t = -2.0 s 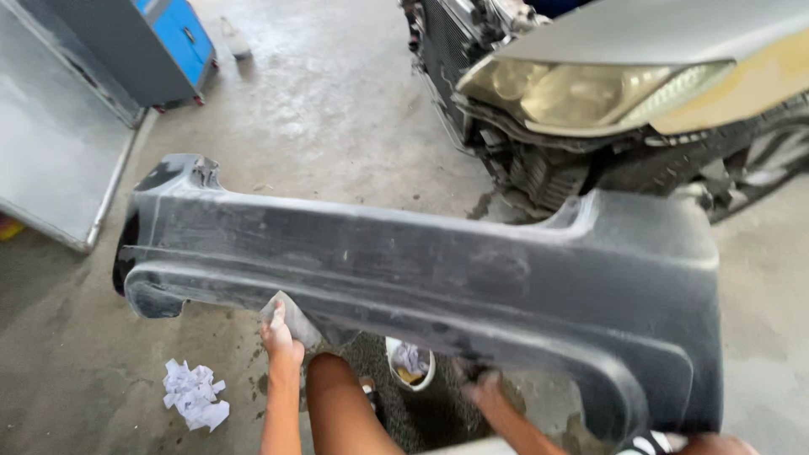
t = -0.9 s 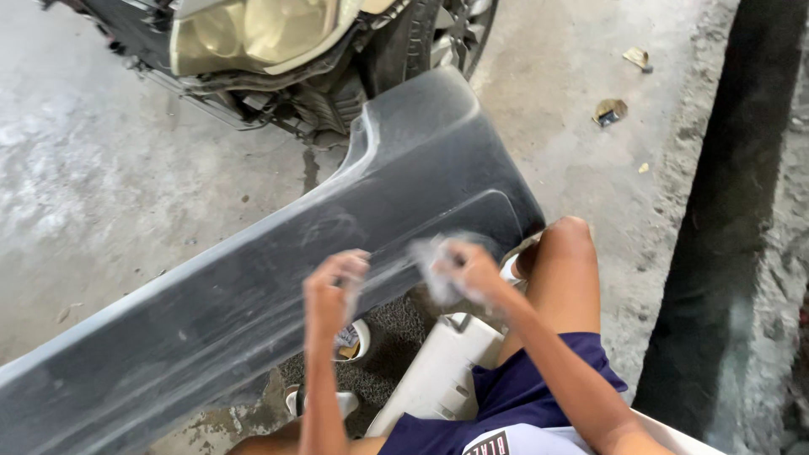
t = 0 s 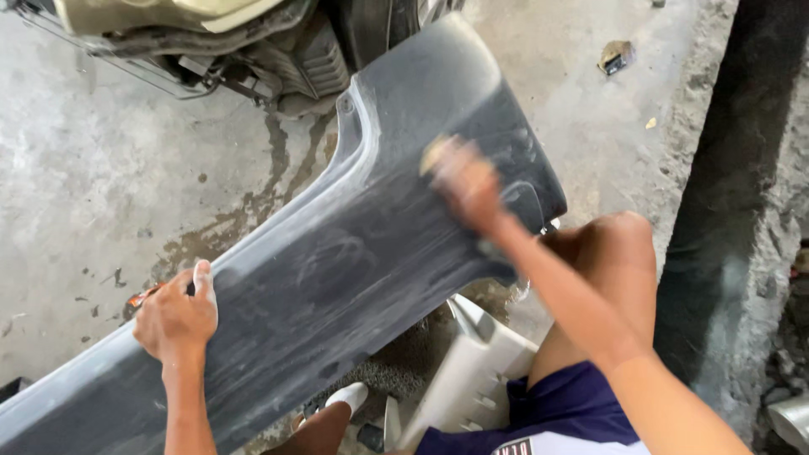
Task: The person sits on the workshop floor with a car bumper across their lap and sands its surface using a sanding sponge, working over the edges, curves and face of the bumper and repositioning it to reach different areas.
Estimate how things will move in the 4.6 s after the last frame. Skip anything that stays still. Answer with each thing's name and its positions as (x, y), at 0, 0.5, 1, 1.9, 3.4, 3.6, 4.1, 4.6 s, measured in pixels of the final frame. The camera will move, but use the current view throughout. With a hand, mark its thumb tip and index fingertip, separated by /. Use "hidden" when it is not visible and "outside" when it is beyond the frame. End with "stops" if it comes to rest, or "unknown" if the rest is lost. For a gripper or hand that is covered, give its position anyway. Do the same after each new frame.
dark grey car bumper: (284, 310) (282, 316) (287, 312) (290, 311) (290, 300) (292, 302) (291, 305) (299, 303)
folded tan and grey sandpaper: (439, 154) (496, 107) (502, 95) (420, 110) (462, 57) (349, 159) (425, 52) (388, 69)
left hand: (204, 263)/(191, 271) (203, 259)/(193, 275) (203, 264)/(192, 281) (203, 266)/(197, 287) (204, 262)/(198, 284) (202, 266)/(194, 282) (209, 278)/(202, 297) (210, 278)/(202, 296)
right hand: (440, 180)/(437, 168) (466, 140)/(461, 138) (469, 124)/(464, 123) (419, 148)/(413, 150) (425, 96)/(411, 100) (388, 135)/(379, 140) (408, 86)/(394, 97) (400, 85)/(381, 85)

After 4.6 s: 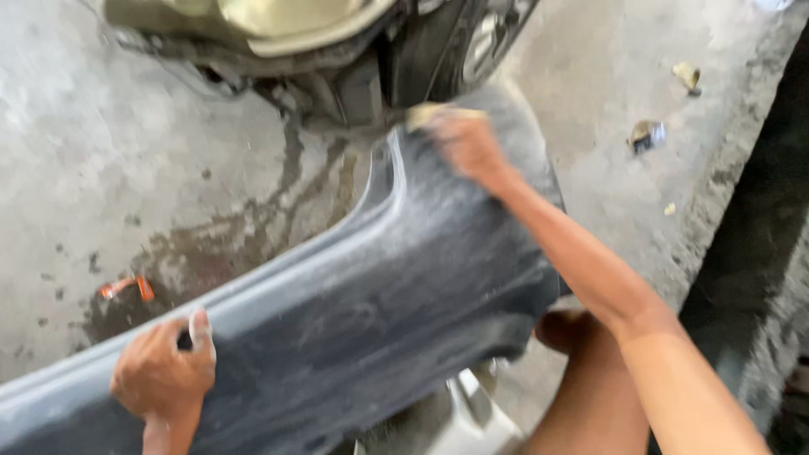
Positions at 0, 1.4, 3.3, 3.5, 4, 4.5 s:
dark grey car bumper: (291, 354) (287, 359) (264, 365) (254, 367) (207, 376) (213, 369)
folded tan and grey sandpaper: (432, 118) (444, 186) (461, 269) (331, 331) (352, 316) (422, 234)
left hand: (198, 314)/(184, 332) (206, 306)/(195, 324) (204, 286)/(193, 310) (213, 276)/(204, 303) (97, 311)/(95, 332) (122, 292)/(124, 318)
right hand: (441, 136)/(422, 132) (492, 118)/(478, 124) (479, 308)/(452, 288) (361, 350)/(335, 353) (365, 336)/(336, 346) (427, 255)/(391, 263)

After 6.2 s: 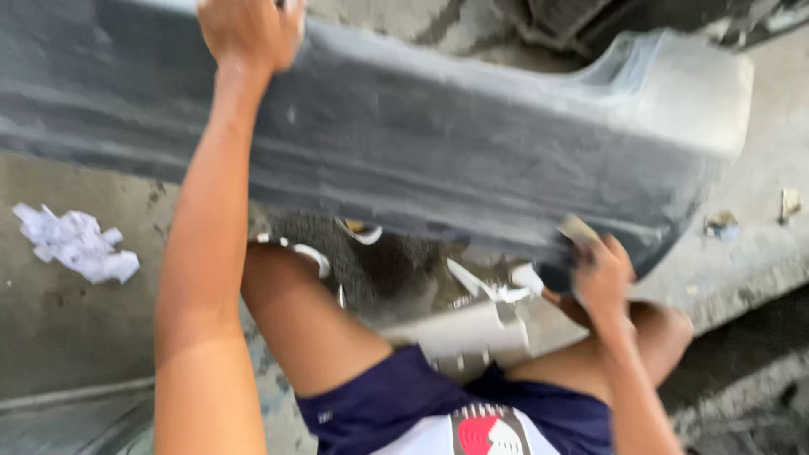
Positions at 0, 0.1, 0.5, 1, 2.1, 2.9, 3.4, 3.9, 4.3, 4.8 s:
dark grey car bumper: (348, 133) (346, 133) (338, 133) (343, 119) (336, 122) (337, 125) (329, 128) (343, 132) (325, 144) (316, 133)
folded tan and grey sandpaper: (579, 233) (463, 202) (610, 259) (621, 238) (521, 212) (510, 196) (462, 185) (536, 183) (586, 146) (663, 155)
right hand: (561, 242)/(553, 231) (471, 229)/(461, 214) (590, 261)/(583, 255) (598, 249)/(599, 235) (544, 244)/(540, 232) (531, 217)/(512, 205) (492, 216)/(478, 205) (542, 209)/(541, 199) (563, 178)/(562, 166) (658, 173)/(641, 156)

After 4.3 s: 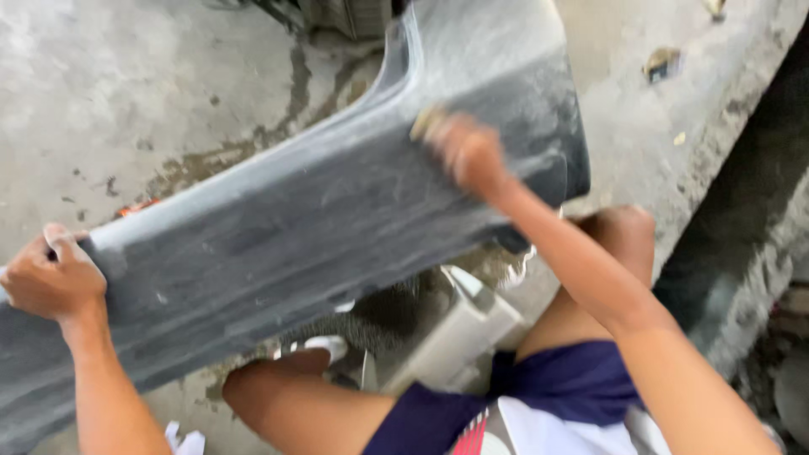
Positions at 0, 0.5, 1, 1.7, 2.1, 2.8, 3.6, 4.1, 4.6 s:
dark grey car bumper: (253, 259) (238, 258) (252, 247) (248, 239) (263, 255) (328, 208) (310, 202) (257, 254) (252, 244)
folded tan and grey sandpaper: (429, 124) (478, 94) (445, 187) (360, 215) (529, 185) (513, 212) (506, 256) (622, 124) (439, 52)
left hand: (53, 241)/(80, 230) (51, 229)/(75, 220) (56, 214)/(72, 219) (91, 212)/(101, 213) (92, 248)/(102, 239) (348, 128)/(326, 127) (315, 94)/(307, 124) (184, 336)/(181, 336) (234, 345)/(273, 283)
right hand: (432, 160)/(423, 152) (487, 111)/(463, 107) (457, 198)/(441, 188) (380, 223)/(357, 220) (525, 198)/(517, 188) (518, 209)/(510, 208) (500, 217)/(492, 215) (624, 110)/(645, 111) (401, 47)/(385, 23)

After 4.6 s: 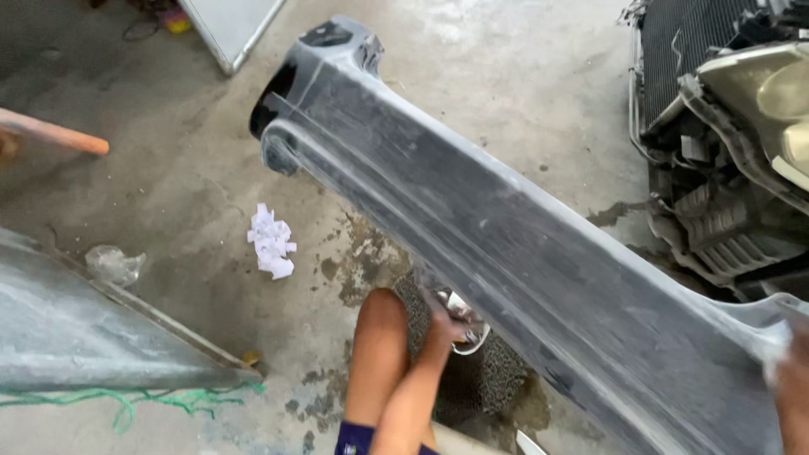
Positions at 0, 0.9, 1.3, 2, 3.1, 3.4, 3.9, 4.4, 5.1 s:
dark grey car bumper: (512, 259) (505, 222) (483, 222) (462, 210) (509, 274) (491, 268) (505, 274) (529, 273) (491, 233)
folded tan and grey sandpaper: (777, 348) (692, 264) (641, 231) (624, 200) (665, 397) (711, 375) (676, 389) (694, 352) (665, 232)
left hand: (414, 275)/(460, 282) (460, 219)/(489, 240) (417, 201)/(442, 211) (398, 206)/(411, 217) (555, 225)/(534, 207) (552, 225)/(531, 209) (554, 227)/(531, 214) (578, 233)/(555, 220) (597, 232)/(572, 225)
right hand: (753, 311)/(760, 287) (678, 246)/(680, 254) (631, 230)/(634, 230) (624, 201)/(631, 202) (667, 398)/(688, 388) (695, 385)/(701, 378) (679, 391)/(693, 377) (715, 351)/(720, 337) (667, 249)/(664, 235)

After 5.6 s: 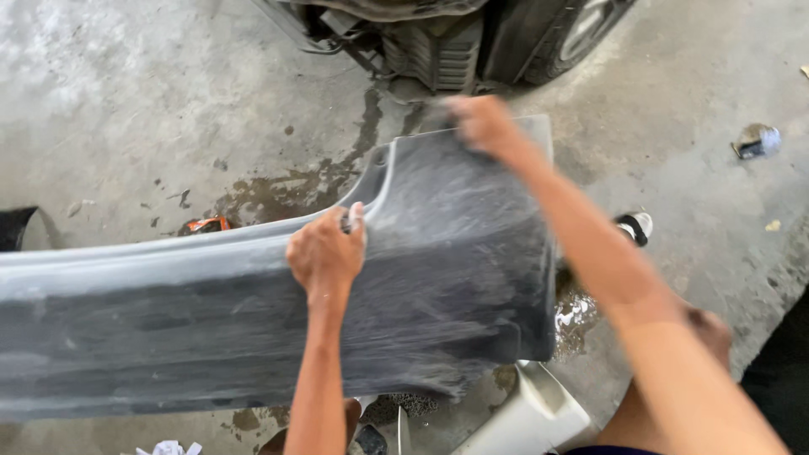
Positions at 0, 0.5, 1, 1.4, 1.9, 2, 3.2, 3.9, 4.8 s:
dark grey car bumper: (265, 318) (256, 315) (272, 319) (270, 320) (300, 300) (290, 310) (294, 312) (294, 311) (275, 301)
folded tan and grey sandpaper: (453, 106) (401, 132) (486, 153) (489, 275) (486, 277) (462, 261) (537, 243) (537, 211) (491, 264)
left hand: (355, 209)/(341, 221) (349, 198)/(347, 204) (332, 201)/(328, 195) (315, 201)/(313, 202) (314, 204)/(306, 205) (312, 202)/(305, 207) (317, 202)/(310, 215) (328, 187)/(322, 207) (336, 184)/(333, 199)
right hand: (473, 121)/(446, 106) (380, 164)/(381, 163) (504, 175)/(480, 165) (502, 275)/(491, 260) (487, 285)/(490, 264) (472, 282)/(488, 252) (534, 234)/(532, 238) (526, 222)/(522, 213) (477, 280)/(455, 259)

